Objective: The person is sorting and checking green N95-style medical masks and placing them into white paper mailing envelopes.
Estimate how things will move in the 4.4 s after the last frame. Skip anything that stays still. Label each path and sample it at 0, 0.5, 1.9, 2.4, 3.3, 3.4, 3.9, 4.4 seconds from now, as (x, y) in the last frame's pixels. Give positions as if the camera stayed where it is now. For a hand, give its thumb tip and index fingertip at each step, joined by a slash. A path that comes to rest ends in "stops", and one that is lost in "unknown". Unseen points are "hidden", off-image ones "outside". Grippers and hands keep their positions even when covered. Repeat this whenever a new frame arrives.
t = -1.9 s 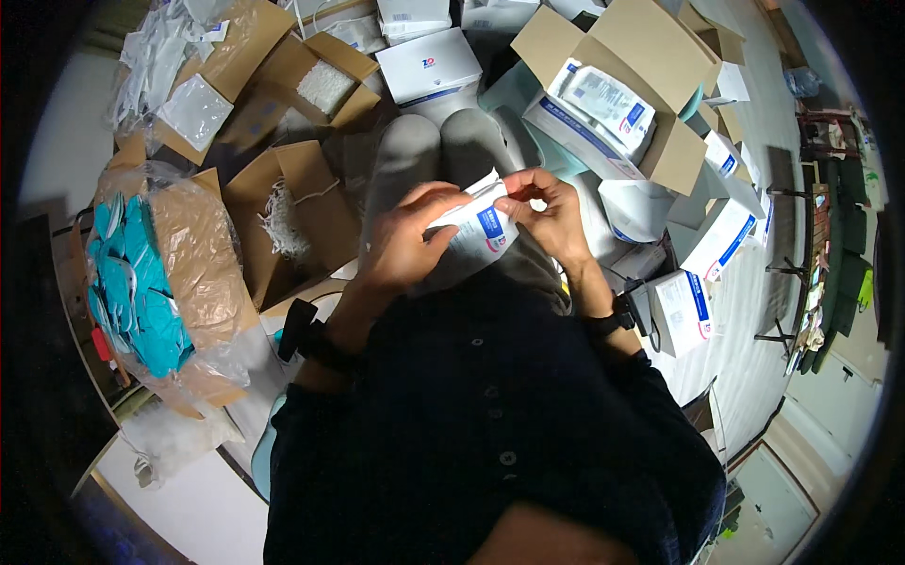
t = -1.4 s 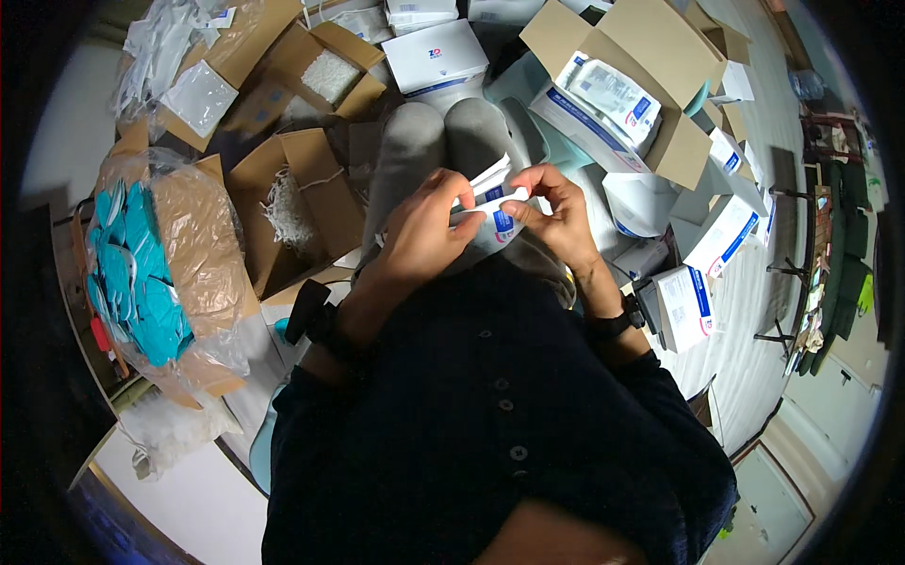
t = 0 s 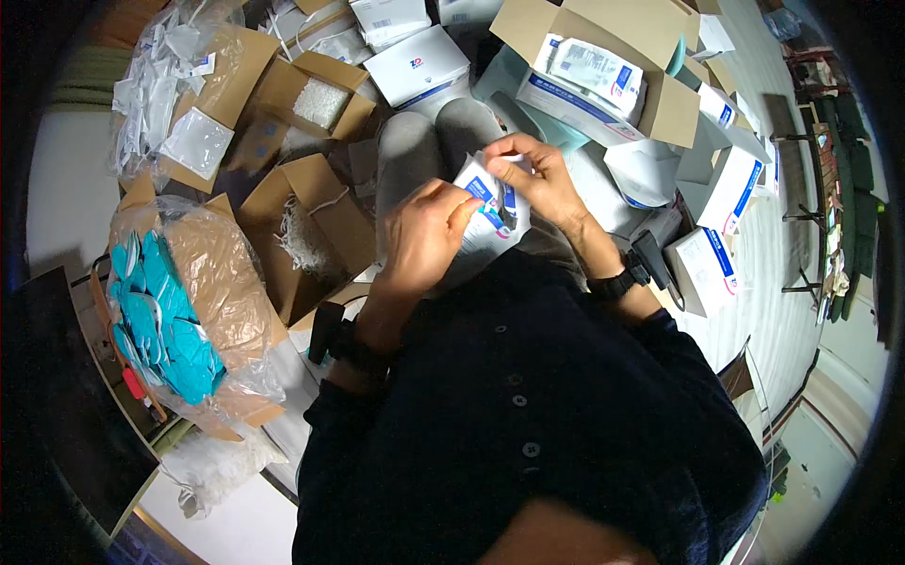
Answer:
bunch of white mask packets: (488, 215) (481, 229) (477, 223) (457, 220) (449, 188) (461, 178) (519, 133) (525, 139)
teal folded mask with white straps: hidden hidden hidden hidden (448, 198) (460, 183) (523, 137) (489, 147)
left hand: (475, 203)/(466, 200) (470, 199)/(459, 192) (471, 195)/(466, 197) (410, 177)/(410, 184) (381, 160)/(406, 181) (379, 160)/(415, 171) (438, 163)/(424, 153) (459, 175)/(448, 174)
right hand: (490, 169)/(491, 159) (481, 191)/(482, 185) (455, 153)/(464, 167) (505, 143)/(503, 140) (477, 193)/(473, 175) (504, 177)/(497, 159) (572, 133)/(563, 120) (562, 146)/(556, 135)

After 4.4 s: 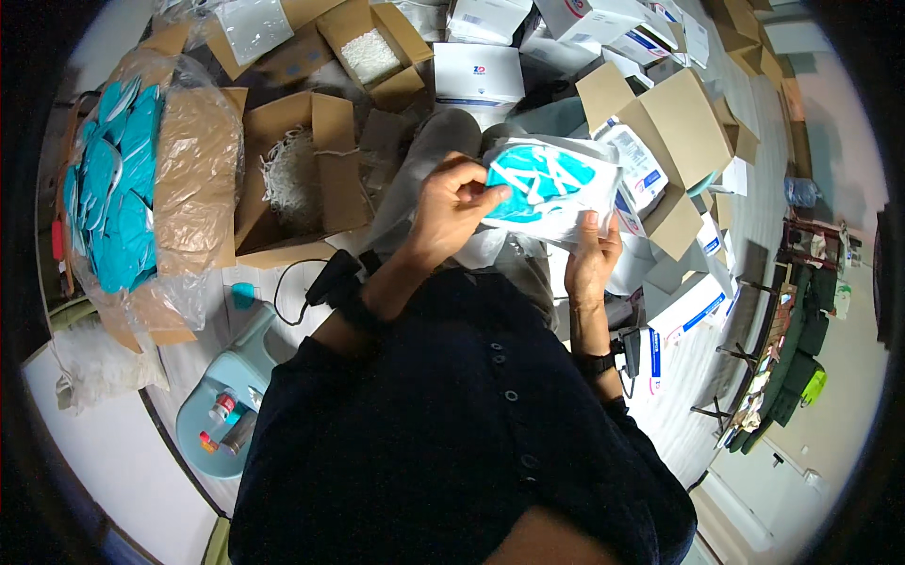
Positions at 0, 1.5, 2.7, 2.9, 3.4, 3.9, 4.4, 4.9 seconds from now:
bunch of white mask packets: (563, 191) (585, 222) (616, 240) (610, 243) (548, 211) (500, 84) outside outside
teal folded mask with white straps: hidden hidden (608, 204) (597, 208) (530, 169) (322, 128) (318, 174) (309, 165)
teal folded mask with white straps: hidden (576, 200) (443, 171) (440, 245) (464, 274) (317, 211) (317, 244) (308, 238)
teal folded mask with white straps: (534, 182) (391, 244) (365, 225) (401, 258) (441, 281) (314, 227) (319, 271) (312, 260)
left hand: (502, 192)/(491, 186) (431, 161)/(429, 183) (387, 124)/(416, 125) (461, 161)/(472, 159) (501, 197)/(492, 189) (298, 150)/(314, 165) (296, 195)/(312, 205) (286, 189)/(300, 197)
right hand: (591, 212)/(589, 200) (622, 227)/(623, 213) (643, 242)/(638, 216) (633, 226)/(626, 210) (565, 203)/(564, 194) (557, 73)/(561, 95) outside outside

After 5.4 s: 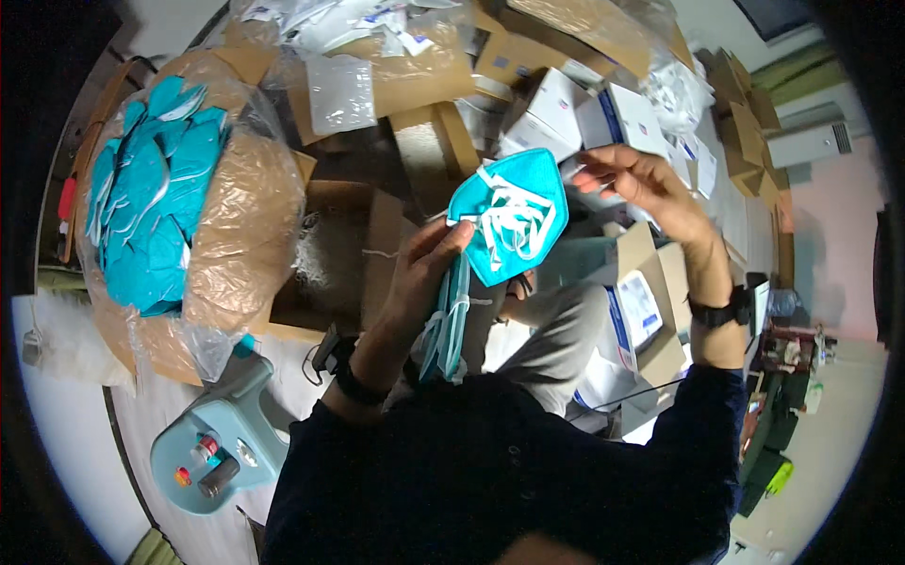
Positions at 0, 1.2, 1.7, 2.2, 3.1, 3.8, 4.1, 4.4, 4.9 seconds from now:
teal folded mask with white straps: (511, 215) (606, 306) (615, 296) (613, 321) (576, 331) (573, 366) (576, 359) (575, 356) (589, 347)
teal folded mask with white straps: (454, 322) (565, 391) (565, 391) (565, 391) (565, 391) (565, 391) (565, 391) (565, 391) (593, 376)
teal folded mask with white straps: (436, 332) (540, 392) stops
left hand: (465, 227)/(478, 238) (574, 304)/(567, 291) (580, 339)/(575, 336) (568, 307)/(564, 330) (560, 334)/(551, 354) (537, 348)/(539, 360) (535, 341)/(548, 350) (489, 309)/(494, 314) (534, 327)/(532, 320)
right hand: (615, 180)/(586, 165) (631, 287)/(627, 287) (634, 274)/(627, 279) (623, 299)/(626, 289) (593, 295)/(601, 307) (600, 319)/(604, 323) (625, 331)/(610, 336) (631, 331)/(622, 343) (581, 343)/(591, 322)

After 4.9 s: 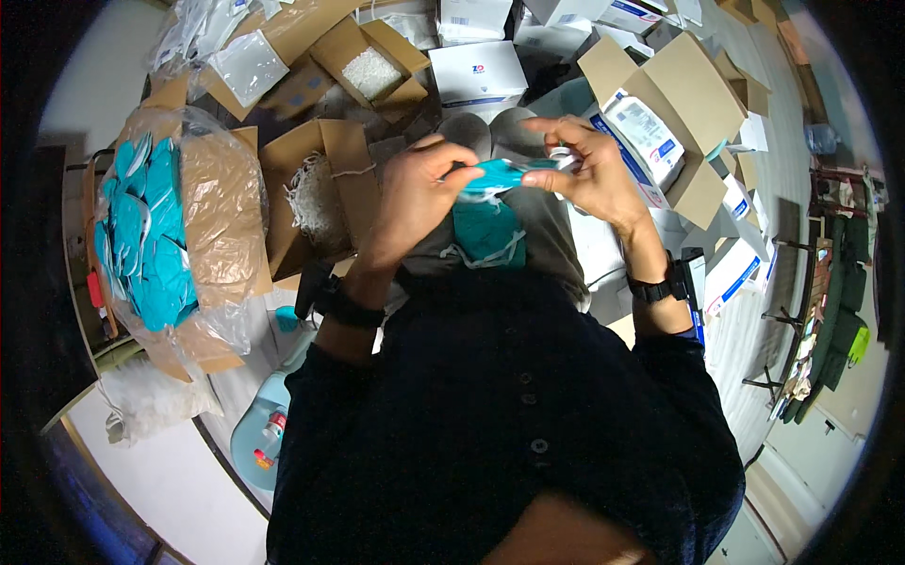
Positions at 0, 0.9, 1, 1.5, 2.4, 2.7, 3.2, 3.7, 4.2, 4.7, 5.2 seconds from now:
teal folded mask with white straps: (544, 167) (547, 160) (553, 160) (570, 173) (584, 173) (573, 169) (605, 155) (572, 155) (548, 157) (590, 100) (530, 166)
teal folded mask with white straps: (491, 177) (522, 79) (521, 78) (558, 85) (592, 88) (575, 97) (510, 156) (505, 148) (501, 143) (497, 166) (499, 159)
left hand: (476, 170)/(470, 163) (512, 130)/(506, 132) (518, 137)/(517, 129) (506, 193)/(496, 211) (497, 198)/(506, 219) (444, 148)/(493, 147) (502, 171)/(510, 177) (501, 165)/(498, 188) (473, 188)/(476, 212) (466, 197)/(464, 219) (496, 186)/(514, 200)
right hand: (530, 164)/(534, 136) (564, 95)/(562, 106) (564, 93)/(561, 104) (583, 100)/(586, 112) (591, 106)/(594, 116) (588, 116)/(593, 129) (520, 148)/(501, 118) (516, 130)/(528, 131) (525, 97)/(542, 103) (520, 112)/(530, 123) (517, 124)/(520, 133)

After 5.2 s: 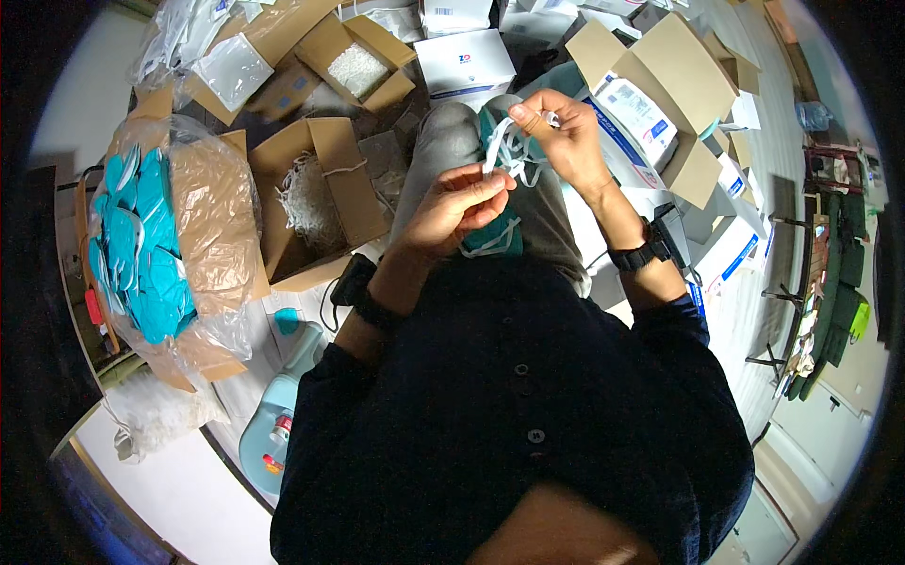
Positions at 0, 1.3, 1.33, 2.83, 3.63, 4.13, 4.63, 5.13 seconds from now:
teal folded mask with white straps: (526, 153) (573, 156) (572, 158) (576, 194) (573, 184) (587, 176) (584, 181) (568, 125)
teal folded mask with white straps: (496, 144) (556, 151) (556, 151) (558, 173) (546, 160) (562, 162) (551, 159) hidden
teal folded mask with white straps: (493, 233) (490, 235) (491, 235) (503, 106) (518, 98) (554, 80) (537, 115) (522, 106)
left hand: (493, 173)/(511, 187) (463, 216)/(442, 218) (463, 221)/(442, 222) (439, 114)/(450, 122) (504, 138)/(502, 140) (449, 157)/(450, 153) (423, 109)/(466, 121) (465, 137)/(481, 156)
right hand: (511, 110)/(514, 119) (574, 121)/(578, 126) (574, 123)/(578, 128) (548, 118)/(552, 140) (556, 96)/(557, 124) (584, 94)/(587, 118) (569, 117)/(570, 125) (477, 152)/(462, 120)

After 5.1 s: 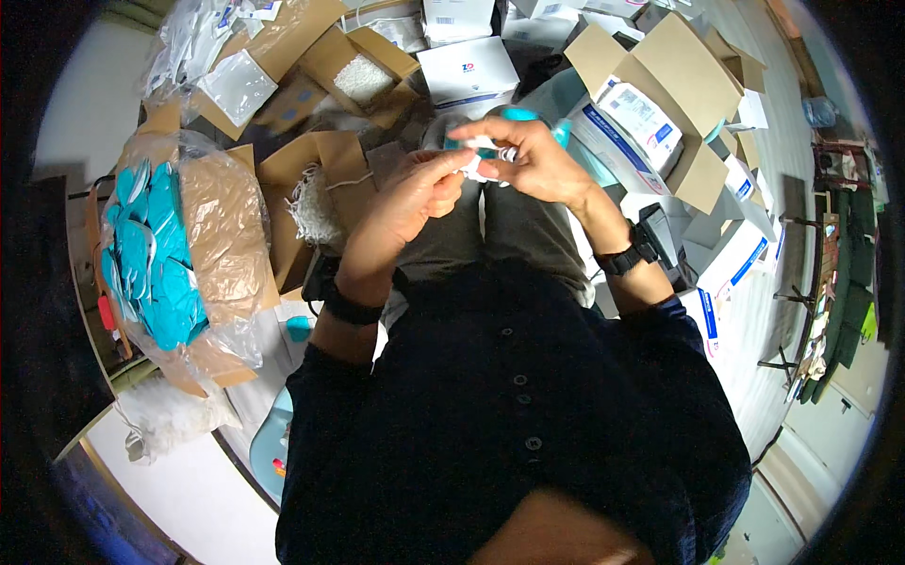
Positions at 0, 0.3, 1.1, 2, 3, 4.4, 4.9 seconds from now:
teal folded mask with white straps: (512, 121) (505, 166) (495, 162) (491, 164) (465, 210) (468, 152) (469, 138)
left hand: (461, 152)/(478, 171) (491, 177)/(494, 200) (477, 202)/(473, 225) (440, 175)/(453, 176) (476, 175)/(470, 180) (485, 179)/(481, 176) (468, 161)/(459, 160)
right hand: (473, 168)/(456, 136) (506, 137)/(497, 142) (541, 84)/(530, 75) (531, 86)/(524, 84) (449, 282)/(443, 280) (513, 171)/(512, 170) (502, 166)/(492, 170)

